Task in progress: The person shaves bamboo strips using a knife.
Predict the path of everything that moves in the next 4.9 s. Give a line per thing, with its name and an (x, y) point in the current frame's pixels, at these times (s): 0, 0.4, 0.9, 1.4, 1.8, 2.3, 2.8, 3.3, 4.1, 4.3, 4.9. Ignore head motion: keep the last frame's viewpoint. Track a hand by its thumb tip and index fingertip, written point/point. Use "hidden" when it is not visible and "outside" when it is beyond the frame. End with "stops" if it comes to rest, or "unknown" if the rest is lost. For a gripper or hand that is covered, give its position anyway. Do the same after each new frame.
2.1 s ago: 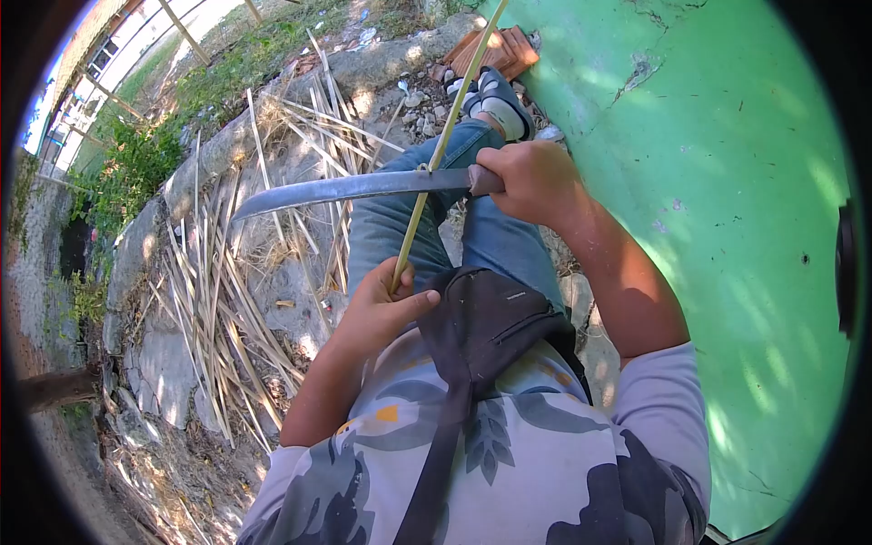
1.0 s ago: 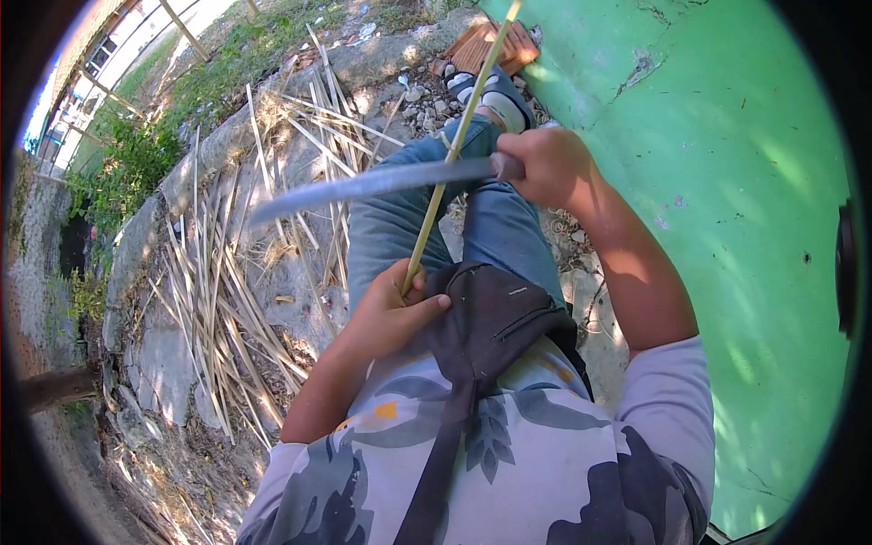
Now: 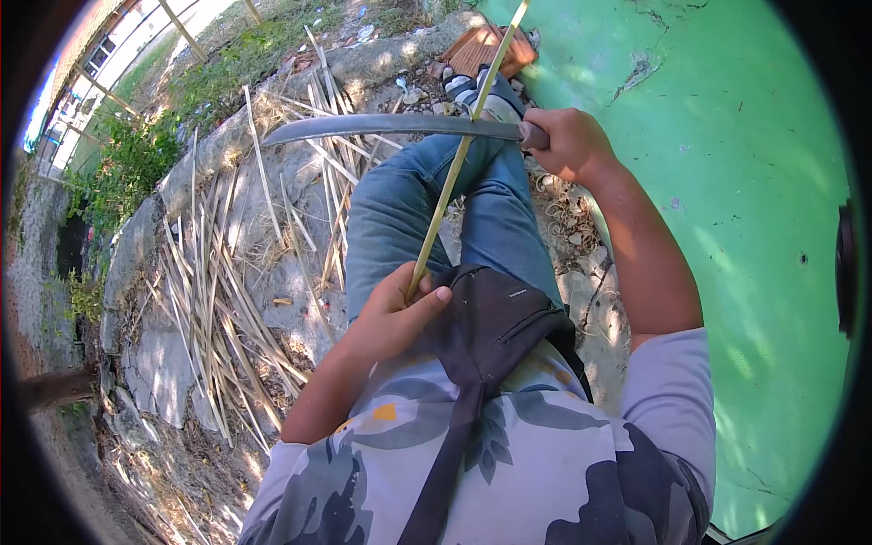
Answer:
machete with wooden handle: (409, 124) (418, 124) (440, 95) (500, 45) (461, 144) (554, 59) (585, 98) (582, 129) (605, 179) (603, 184) (587, 174)
yellow-green bamboo strip: (462, 147) (469, 150) (473, 142) (491, 139) (497, 151) (477, 149) (337, 189) (222, 325) (237, 344) stops
left hand: (445, 289)/(424, 294) (446, 295)/(427, 299) (448, 297)/(428, 297) (451, 308)/(430, 304) (449, 311)/(428, 306) (415, 302)/(406, 306) (313, 321)/(305, 330) (224, 355)/(214, 361) (360, 348)/(346, 347) (380, 349)/(372, 343) (372, 331)/(358, 324)
right hand: (524, 135)/(533, 132) (528, 142)/(536, 138) (552, 134)/(552, 122) (595, 109)/(604, 105) (584, 144)/(584, 129) (557, 190)/(569, 188) (574, 233)/(585, 228) (570, 241)/(581, 239) (603, 260)/(611, 263) (604, 269)/(612, 268) (596, 267)/(604, 267)

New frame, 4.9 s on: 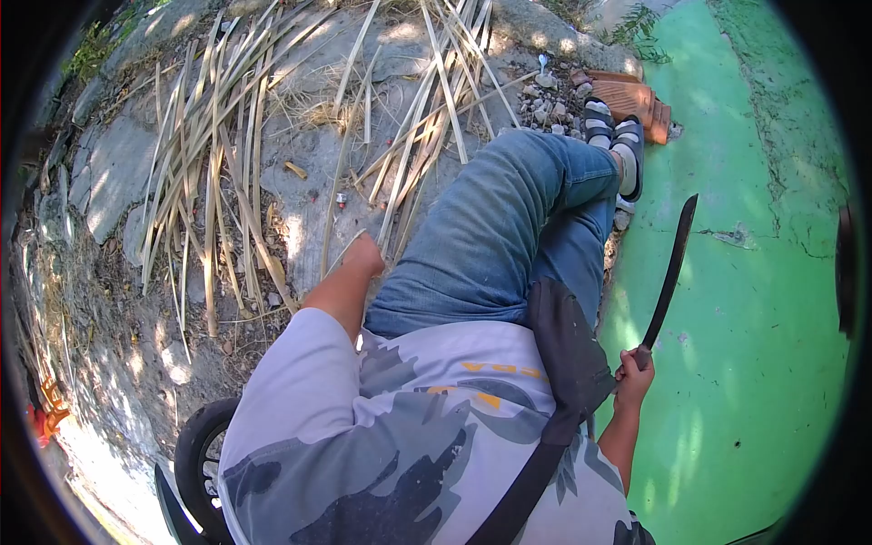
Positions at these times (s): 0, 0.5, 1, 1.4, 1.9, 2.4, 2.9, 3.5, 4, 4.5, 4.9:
machete with wooden handle: (669, 283) (662, 283) (656, 281) (665, 273) (691, 238) (580, 230) (657, 216) (571, 261) (649, 142) (584, 167) (570, 192)
tan bamboo strip: (416, 177) (402, 193) (359, 174) (258, 180) (516, 51) (692, 248) (708, 232) (673, 211) (652, 164) (645, 168) (636, 154)
left hand: (377, 262)/(365, 245) (367, 255)/(362, 255) (298, 246)/(284, 255) (114, 316)/(100, 328) (398, 258)/(385, 269) (540, 355)/(511, 335) (584, 352)/(560, 337) (565, 365)/(548, 358) (535, 379)/(537, 350) (521, 371)/(519, 347) (507, 372)/(496, 344)
right hand: (625, 351)/(630, 355) (620, 349)/(625, 354) (614, 341)/(618, 345) (618, 337)/(623, 342) (632, 337)/(638, 338) (635, 321)/(651, 318) (656, 327)/(671, 324) (638, 316)/(660, 310) (670, 260)/(682, 250) (638, 266)/(653, 253) (639, 267)/(648, 258)

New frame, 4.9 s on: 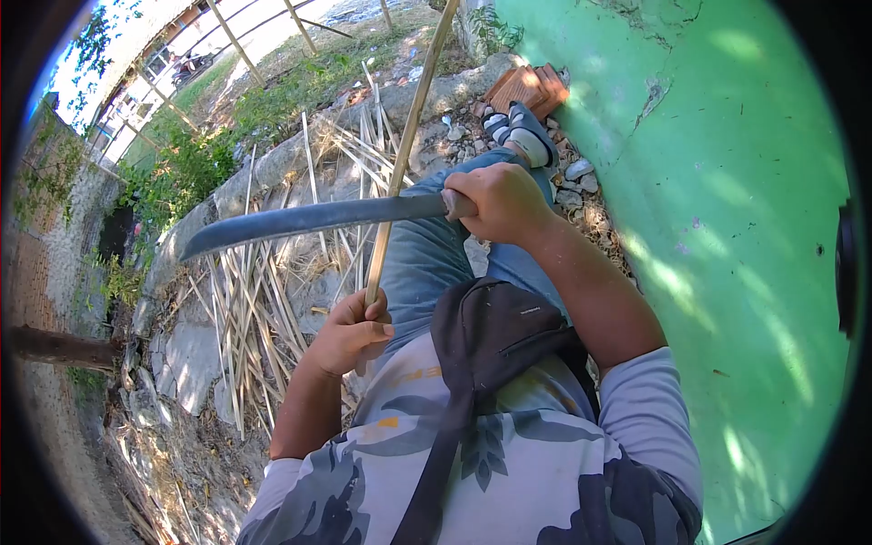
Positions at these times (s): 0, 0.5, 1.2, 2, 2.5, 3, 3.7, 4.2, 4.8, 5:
machete with wooden handle: (331, 214) (339, 262) (321, 206) (514, 119) (396, 218) (368, 228) (367, 240) (354, 236) (349, 247) (356, 208)
tan bamboo strip: (405, 150) (412, 165) (380, 177) (317, 221) (391, 176) (430, 163) (452, 156) (436, 147) (423, 158) (410, 153)
left hand: (391, 333)/(366, 316) (396, 341)/(372, 326) (367, 356)/(348, 348) (317, 312)/(328, 317) (385, 263)/(385, 279) (384, 274)/(389, 301) (399, 272)/(402, 294) (389, 266)/(392, 287) (386, 271)/(390, 290) (380, 268)/(386, 290)
right hand: (452, 206)/(453, 194) (445, 209)/(442, 197) (436, 190)/(431, 178) (521, 207)/(533, 207) (493, 237)/(496, 218) (473, 220)/(476, 203) (477, 216)/(482, 204) (466, 219)/(473, 209) (445, 218)/(460, 212) (459, 209)/(471, 203)

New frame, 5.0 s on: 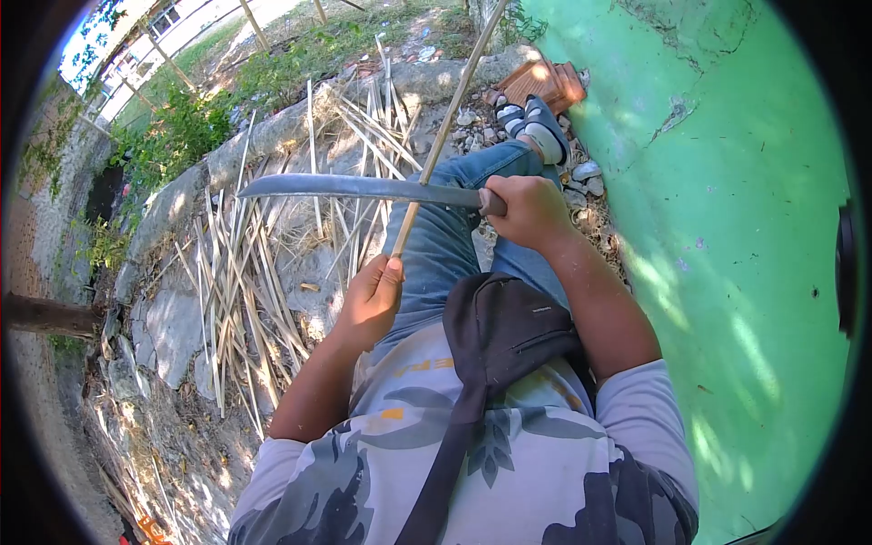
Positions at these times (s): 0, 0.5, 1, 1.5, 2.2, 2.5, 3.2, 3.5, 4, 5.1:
machete with wooden handle: (375, 188) (355, 234) (361, 228) (353, 243) (335, 230) (331, 189) (344, 249) (411, 70) (564, 113) (618, 174)
tan bamboo strip: (441, 136) (446, 145) (444, 150) (428, 158) (404, 154) (400, 152) (405, 156) (379, 163) (379, 173) (438, 169)
left hand: (397, 257)/(399, 280) (392, 274)/(394, 300) (375, 293)/(377, 317) (369, 310)/(374, 332) (368, 302)/(375, 320) (367, 305)/(372, 324) (359, 316)/(366, 335) (342, 327)/(351, 346) (364, 305)/(361, 318) (433, 271)/(410, 265)
right hand: (486, 202)/(499, 197) (471, 204)/(485, 200) (472, 194)/(483, 185) (463, 219)/(474, 208) (446, 209)/(455, 198) (455, 190)/(457, 178) (448, 189)/(458, 181) (488, 159)/(495, 142) (546, 218)/(565, 220) (590, 286)/(603, 295)

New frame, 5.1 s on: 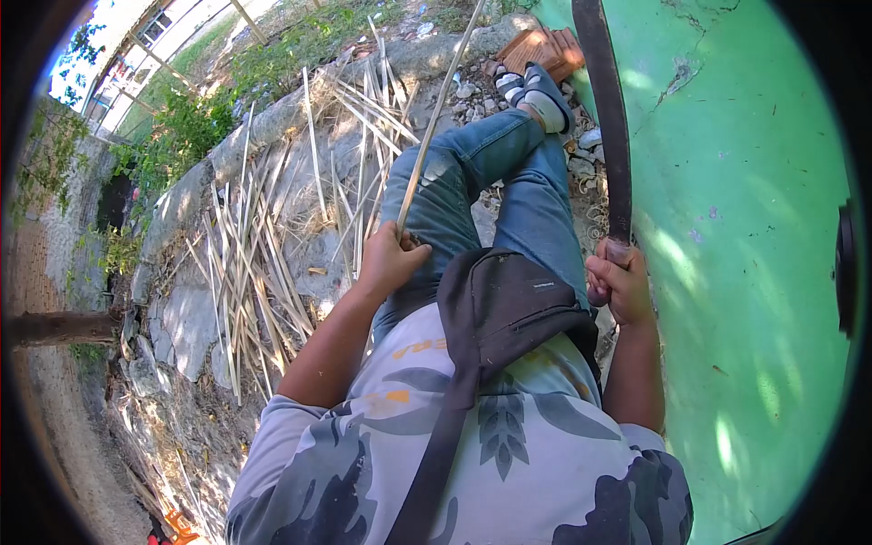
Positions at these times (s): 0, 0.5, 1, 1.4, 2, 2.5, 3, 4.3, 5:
machete with wooden handle: (614, 136) (597, 136) (591, 82) (601, 34) (452, 79) (467, 102) (505, 138) (465, 118) (519, 152)
tan bamboo strip: (425, 143) (388, 133) (410, 100) (621, 149) (622, 151) (547, 103) (559, 122) (507, 115) (429, 105)
left hand: (426, 249)/(404, 243) (390, 247)/(376, 247) (358, 278)/(353, 296) (408, 299)/(387, 307) (458, 256)/(456, 251) (467, 214)/(455, 215) (478, 229)/(465, 214) (463, 220)/(450, 200) (381, 214)/(381, 233)
right hand: (589, 259)/(604, 269) (575, 269)/(589, 275) (563, 212)/(572, 216) (576, 186)/(586, 177) (548, 202)/(560, 179) (541, 169)/(551, 151) (571, 188)/(580, 184) (540, 154)/(547, 150) (587, 214)/(595, 207)

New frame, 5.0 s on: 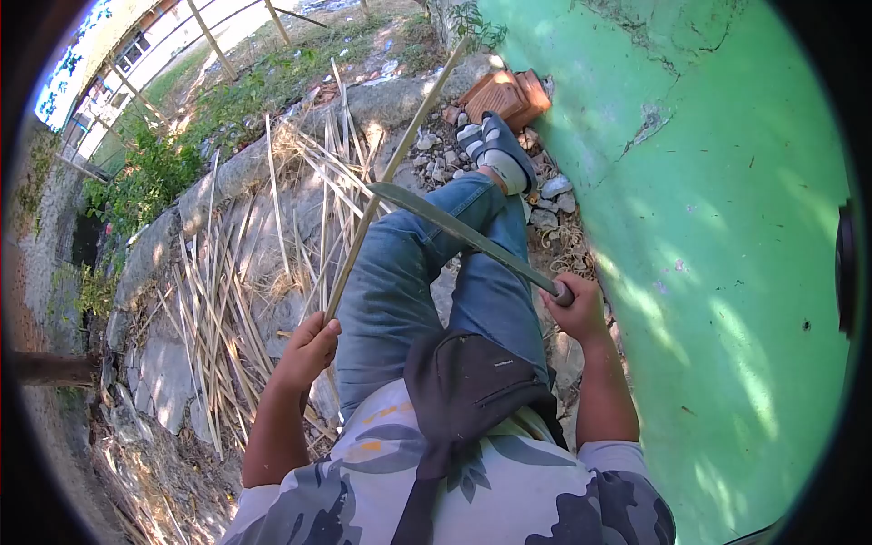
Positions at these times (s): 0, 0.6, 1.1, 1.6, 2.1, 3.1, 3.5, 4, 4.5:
machete with wooden handle: (473, 237) (530, 276) (522, 280) (467, 218) (348, 233) (349, 240) (332, 233) (368, 182) (371, 192)
tan bamboo strip: (377, 198) (271, 265) (337, 202) (341, 179) (366, 202) (425, 183) (421, 185) (439, 179) (442, 184)
left hand: (336, 319)/(337, 335) (273, 352)/(300, 360) (314, 312)/(334, 319) (336, 299)/(341, 312) (354, 311)/(338, 313) (379, 273)/(371, 285) (381, 270)/(373, 281) (386, 272)/(377, 284) (403, 296)/(378, 292)
right hand: (543, 299)/(551, 290) (552, 375)/(564, 367) (545, 381)/(556, 375) (527, 338)/(556, 337) (443, 243)/(455, 236) (444, 236)/(451, 231) (433, 236)/(440, 231) (457, 222)/(462, 215) (458, 227)/(465, 222)

